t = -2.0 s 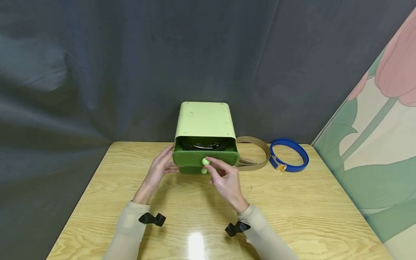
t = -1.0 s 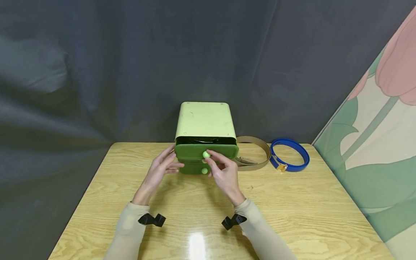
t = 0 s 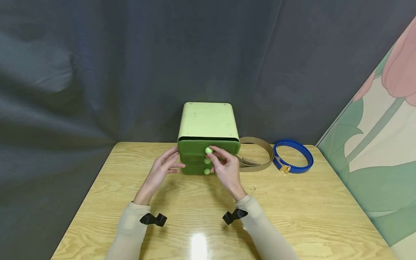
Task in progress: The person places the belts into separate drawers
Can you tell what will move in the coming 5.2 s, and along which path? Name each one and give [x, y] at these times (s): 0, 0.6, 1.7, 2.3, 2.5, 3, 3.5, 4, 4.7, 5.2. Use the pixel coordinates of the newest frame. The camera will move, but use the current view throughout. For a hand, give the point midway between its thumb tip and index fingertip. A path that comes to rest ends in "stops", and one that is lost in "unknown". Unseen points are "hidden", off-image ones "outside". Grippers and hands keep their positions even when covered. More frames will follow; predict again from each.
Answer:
right hand: [213, 151] [213, 147] [213, 147] [214, 157] [211, 161] [211, 161] [211, 163] [211, 165] [212, 168] [212, 170]

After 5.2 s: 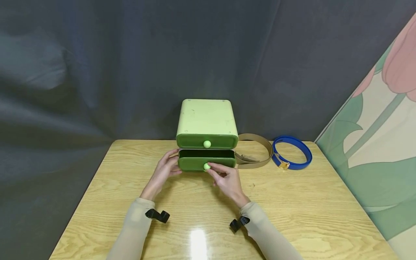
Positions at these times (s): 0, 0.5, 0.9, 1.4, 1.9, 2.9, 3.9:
green drawer with round knob: [207, 161] [207, 162] [206, 163] [207, 164] [207, 165] [206, 169] [206, 172]
right hand: [211, 168] [211, 170] [211, 173] [211, 175] [210, 176] [210, 186] [213, 189]

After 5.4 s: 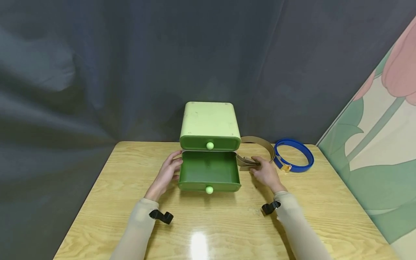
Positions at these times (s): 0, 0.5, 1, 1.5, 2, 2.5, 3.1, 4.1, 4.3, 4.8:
coiled tan belt: [255, 153] [256, 153] [255, 153] [256, 154] [256, 155] [260, 153] [267, 157] [264, 164] [263, 165] [260, 169]
right hand: [256, 163] [255, 165] [254, 165] [255, 165] [258, 164] [263, 163] [273, 171] [272, 180] [271, 182] [268, 189]

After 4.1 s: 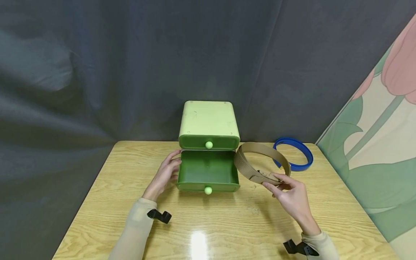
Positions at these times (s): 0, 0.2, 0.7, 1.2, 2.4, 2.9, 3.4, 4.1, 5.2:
coiled tan belt: [263, 163] [262, 165] [258, 168] [249, 173] [222, 177] [213, 172] [211, 170] [210, 168] [209, 165]
right hand: [271, 180] [270, 181] [267, 188] [261, 194] [238, 193] [229, 184] [227, 182] [226, 179] [224, 174]

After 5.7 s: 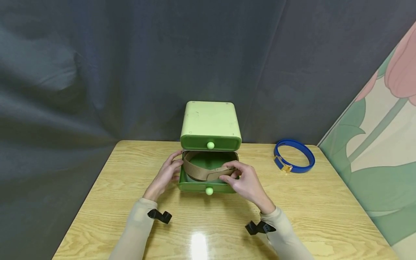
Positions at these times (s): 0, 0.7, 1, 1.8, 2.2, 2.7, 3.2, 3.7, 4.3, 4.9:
right hand: [225, 173] [224, 172] [223, 174] [224, 179] [226, 180] [227, 180] [225, 179] [223, 178] [225, 171] [223, 184]

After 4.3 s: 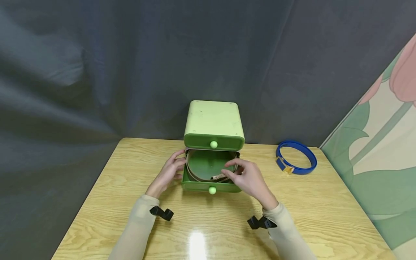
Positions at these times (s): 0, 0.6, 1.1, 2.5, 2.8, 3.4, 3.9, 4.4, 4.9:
right hand: [228, 171] [226, 184] [218, 197] [216, 191] [217, 188] [217, 183] [217, 181] [217, 178] [217, 175]

